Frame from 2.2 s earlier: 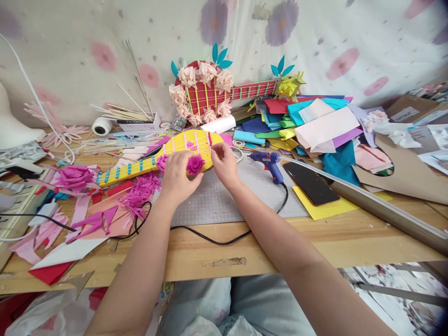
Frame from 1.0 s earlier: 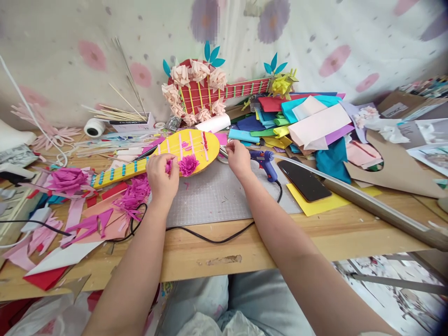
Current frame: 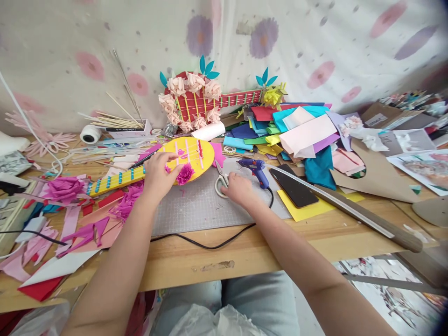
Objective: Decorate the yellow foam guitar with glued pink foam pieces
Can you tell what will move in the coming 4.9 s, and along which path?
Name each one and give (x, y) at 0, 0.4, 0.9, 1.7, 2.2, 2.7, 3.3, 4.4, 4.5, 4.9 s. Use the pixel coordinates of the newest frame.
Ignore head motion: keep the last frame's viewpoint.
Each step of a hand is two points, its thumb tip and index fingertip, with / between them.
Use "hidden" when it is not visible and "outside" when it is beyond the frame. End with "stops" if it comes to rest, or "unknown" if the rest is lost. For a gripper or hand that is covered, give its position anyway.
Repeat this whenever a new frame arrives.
white-handled scissors: (222, 180) (225, 180) (233, 172) (234, 176) (233, 179) (235, 177) (225, 173) (213, 173) (213, 176) (210, 167)
left hand: (180, 166)/(177, 160) (186, 167)/(185, 168) (183, 156)/(180, 158) (208, 165)/(207, 170) (207, 170)/(210, 170) (203, 151)/(201, 156) (159, 158)/(153, 163) (173, 156)/(166, 162) (169, 152)/(162, 160) (165, 146)/(156, 148)
right hand: (224, 186)/(229, 180) (223, 184)/(230, 181) (227, 179)/(232, 175) (226, 177)/(231, 175) (224, 178)/(228, 175) (223, 179)/(227, 176) (223, 178)/(225, 175) (215, 181)/(220, 170) (216, 184)/(221, 171) (211, 174)/(220, 173)

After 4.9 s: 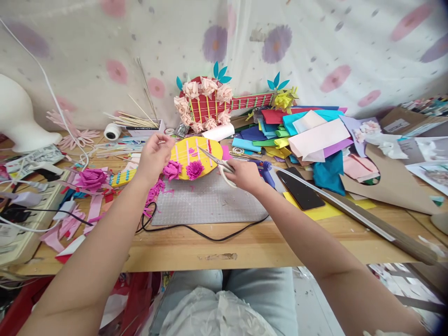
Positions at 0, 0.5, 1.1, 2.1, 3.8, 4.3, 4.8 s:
white-handled scissors: (220, 163) (224, 162) (220, 161) (233, 168) (227, 172) (229, 171) (232, 171)
left hand: (181, 144)/(173, 145) (202, 167)/(195, 170) (197, 151)/(191, 157) (212, 170)/(214, 170) (129, 173)/(127, 168) (125, 184)/(124, 176) unknown
right hand: (220, 171)/(227, 172) (222, 169)/(229, 172) (217, 169)/(222, 169) (232, 174)/(235, 176) (227, 178)/(231, 178) (229, 178)/(233, 178) (231, 176)/(235, 179)

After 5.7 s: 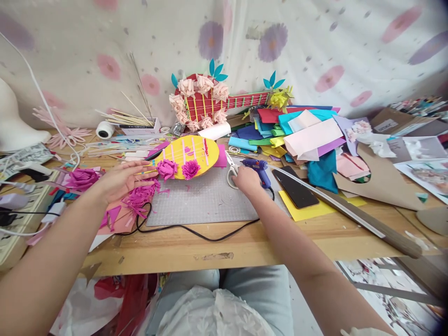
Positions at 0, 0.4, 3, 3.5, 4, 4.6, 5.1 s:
left hand: (144, 169)/(149, 165) (141, 166)/(152, 167) (138, 188)/(137, 181) (165, 155)/(161, 155) (184, 148)/(190, 150) (185, 149)/(188, 151) (184, 144)/(187, 146)
right hand: (234, 176)/(240, 174) (170, 180)/(167, 177) (226, 164)/(228, 165) (230, 173)/(228, 174) stops

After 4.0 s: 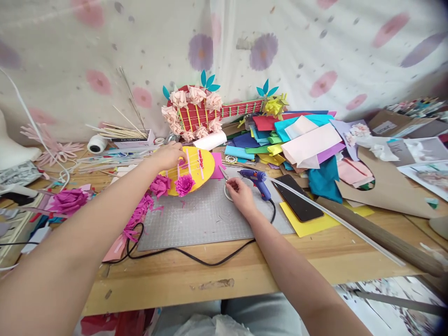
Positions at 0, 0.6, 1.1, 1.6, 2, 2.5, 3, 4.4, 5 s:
small pink foam piece: hidden hidden hidden hidden hidden (186, 159) (186, 164) (187, 162) (191, 172)
pink foam petal: hidden hidden hidden hidden hidden hidden (202, 174) (206, 195) (209, 209)
left hand: (178, 161)/(185, 162) (180, 162)/(183, 163) (178, 158)/(181, 159) (188, 162)/(187, 160) (199, 175)/(201, 176) (189, 165)/(190, 163) (186, 166)/(184, 166) (187, 166)/(187, 165) (195, 175)/(193, 171)
right hand: (228, 185)/(226, 185) (228, 185)/(226, 186) (228, 185)/(226, 186) (228, 186)/(226, 186) (228, 186)/(226, 186) (228, 185)/(226, 184) (199, 173)/(204, 164) (203, 195)/(203, 196) (214, 199)/(215, 200)

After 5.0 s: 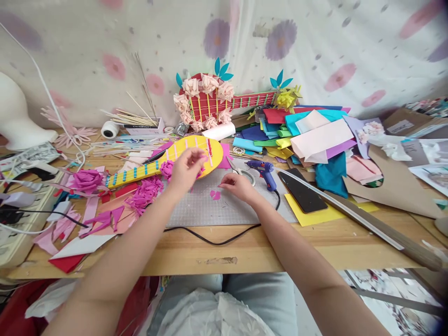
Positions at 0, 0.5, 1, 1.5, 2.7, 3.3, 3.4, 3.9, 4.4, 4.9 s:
blue hot glue gun: (264, 170) (264, 170) (265, 170) (260, 167) (239, 179) (240, 178) (241, 178) (270, 165) (262, 168) (259, 169)
small pink foam piece: (202, 156) (211, 188) (210, 182) (210, 181) (209, 181) (210, 181) (210, 181) (214, 184) (206, 180) (166, 169)
left hand: (206, 160)/(204, 155) (217, 186)/(211, 186) (214, 183)/(209, 180) (210, 179)/(208, 179) (209, 179)/(208, 179) (210, 180)/(210, 179) (212, 181)/(210, 180) (216, 184)/(214, 183) (206, 180)/(202, 177) (173, 170)/(161, 169)
right hand: (221, 186)/(222, 187) (229, 186)/(226, 185) (261, 178)/(271, 178) (248, 174)/(248, 175) (231, 186)/(230, 181) (231, 185)/(232, 181) (231, 185)/(234, 184) (259, 167)/(262, 171) (254, 175)/(269, 169) (203, 186)/(206, 165)

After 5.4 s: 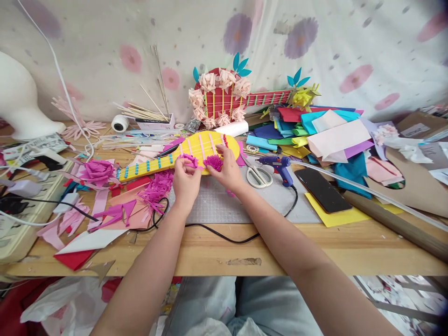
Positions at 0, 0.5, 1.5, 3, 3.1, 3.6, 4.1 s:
small pink foam piece: (195, 166) (201, 171) (203, 171) hidden hidden hidden hidden
left hand: (200, 168)/(191, 164) (206, 175)/(205, 166) (206, 168)/(199, 170) (227, 188)/(224, 188) stops
right hand: (209, 166)/(215, 146) (212, 167)/(215, 151) (211, 167)/(215, 153) (263, 183)/(264, 188) (268, 183)/(273, 188) (283, 173)/(295, 180) (273, 168)/(278, 168)

